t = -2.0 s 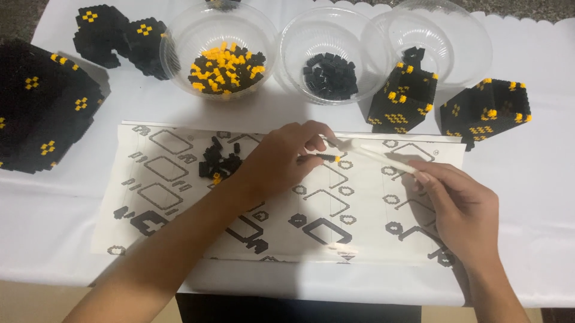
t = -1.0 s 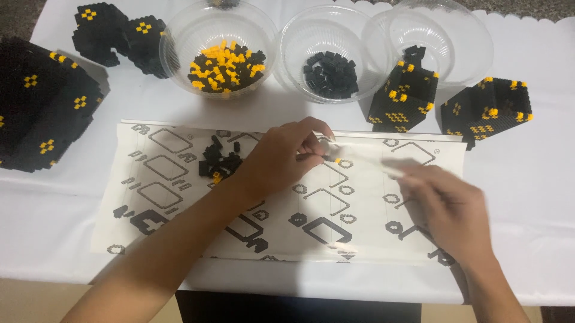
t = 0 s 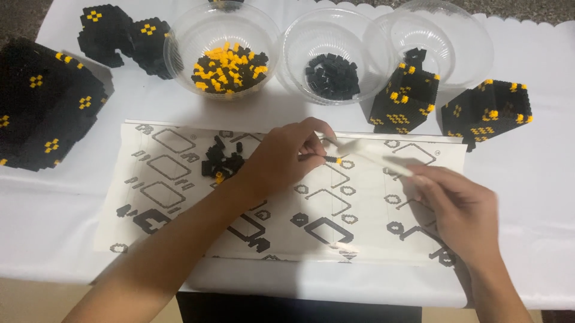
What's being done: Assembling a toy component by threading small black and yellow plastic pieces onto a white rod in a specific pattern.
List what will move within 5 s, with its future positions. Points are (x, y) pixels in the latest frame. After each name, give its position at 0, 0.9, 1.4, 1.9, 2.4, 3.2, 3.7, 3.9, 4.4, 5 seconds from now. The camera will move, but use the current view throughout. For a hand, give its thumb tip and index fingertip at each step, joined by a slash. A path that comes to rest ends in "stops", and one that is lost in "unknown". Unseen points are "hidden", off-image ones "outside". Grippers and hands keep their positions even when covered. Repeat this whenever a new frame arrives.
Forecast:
small white plastic mallet: (379, 160) (377, 163) (378, 157) (375, 162) (346, 166) hidden hidden hidden hidden hidden
black and yellow brick strip assembly: (331, 160) (333, 159) (337, 143) (341, 141) (340, 142) (347, 152) (335, 156) (333, 154) (330, 145) (339, 146)
left hand: (322, 159)/(331, 143) (320, 160)/(330, 142) (325, 144)/(334, 129) (328, 144)/(336, 127) (330, 147)/(337, 128) (334, 157)/(343, 135) (337, 163)/(345, 144) (334, 162)/(344, 142) (330, 149)/(335, 133) (341, 152)/(352, 133)
right hand: (421, 179)/(409, 174) (419, 179)/(407, 178) (422, 175)/(411, 167) (417, 179)/(404, 172) (367, 170)/(363, 165) (348, 165)/(343, 164) (347, 162)/(334, 161) (346, 161)/(335, 157) (341, 157)/(338, 146) (351, 150)/(346, 142)

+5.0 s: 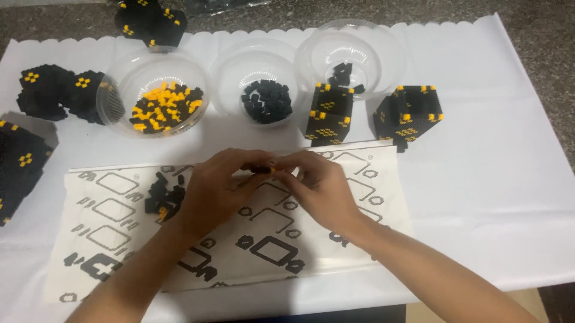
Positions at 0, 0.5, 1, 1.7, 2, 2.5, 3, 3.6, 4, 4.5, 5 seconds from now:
black and yellow brick strip assembly: (264, 169) (259, 169) (265, 171) (273, 173) (272, 173) (268, 169) (264, 166) (251, 160) (256, 159) stops
left hand: (267, 174)/(271, 156) (261, 174)/(259, 151) (259, 185)/(266, 167) (270, 177)/(279, 163) (271, 177)/(279, 162) (264, 178)/(263, 163) (262, 166)/(266, 163) (254, 164)/(255, 151) (258, 165)/(261, 150) (262, 167)/(266, 150) (258, 165)/(261, 154)
right hand: (275, 170)/(273, 163) (269, 169)/(266, 166) (160, 203)/(155, 197) (172, 216)/(160, 213) (147, 216)/(140, 213) (123, 209)/(114, 212) (279, 159)/(276, 149) (276, 159)/(272, 151) (274, 165)/(270, 158) (282, 166)/(279, 155) (283, 168)/(278, 155)

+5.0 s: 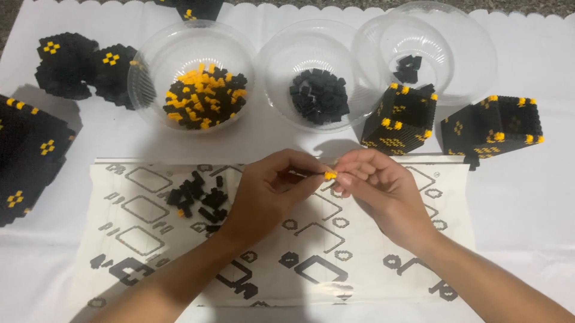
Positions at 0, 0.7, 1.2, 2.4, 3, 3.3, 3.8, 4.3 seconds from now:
black and yellow brick strip assembly: (321, 174) (315, 169) (322, 180) hidden (342, 182) (339, 189) (315, 175) (309, 163)
small black brick with yellow tip: (334, 177) (326, 185) hidden hidden hidden hidden (214, 213) (214, 213)
small black brick: hidden hidden hidden hidden hidden hidden (341, 164) (324, 172)
left hand: (318, 179)/(324, 167) (314, 175)/(314, 156) (327, 191)/(329, 182) (262, 188)/(267, 172) (315, 203)/(321, 181) (323, 207)/(333, 191) (322, 178)/(324, 169) (310, 169)/(314, 156)
right hand: (342, 181)/(336, 164) (336, 189)/(326, 169) (284, 234)/(269, 220) (237, 184)/(221, 179) (223, 184)/(210, 182) (208, 225)/(199, 213) (348, 168)/(346, 156) (331, 182)/(332, 169)

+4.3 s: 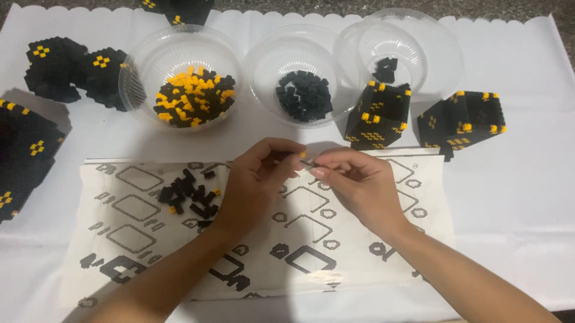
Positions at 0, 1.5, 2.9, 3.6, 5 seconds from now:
small white plastic mallet: hidden hidden hidden (292, 186) (339, 172)
black and yellow brick strip assembly: (295, 155) (299, 164) (299, 167) (292, 150) (304, 179)
left hand: (296, 161)/(299, 149) (304, 171)/(304, 152) (304, 174)/(304, 155) (283, 156)/(283, 140) (293, 174)/(301, 156)
right hand: (317, 174)/(317, 162) (322, 171)/(320, 159) (318, 172)/(315, 153) (307, 194)/(300, 183) (357, 178)/(348, 175)

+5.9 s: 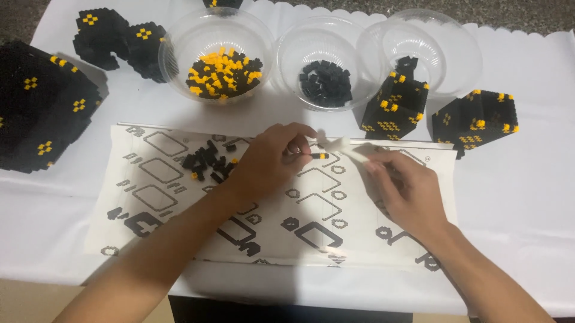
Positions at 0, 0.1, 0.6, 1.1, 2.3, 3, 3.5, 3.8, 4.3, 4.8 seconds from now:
small white plastic mallet: (356, 156) (355, 157) (361, 153) (346, 160) (347, 170) (347, 165) (337, 178) stops
right hand: (372, 165)/(367, 161) (369, 163)/(363, 161) (376, 162)/(371, 158) (362, 170)/(358, 169) (358, 178)/(352, 170) (357, 173)/(356, 171) (343, 178)/(342, 172) (337, 184)/(338, 173) (338, 195)/(351, 158) (343, 188)/(342, 168)

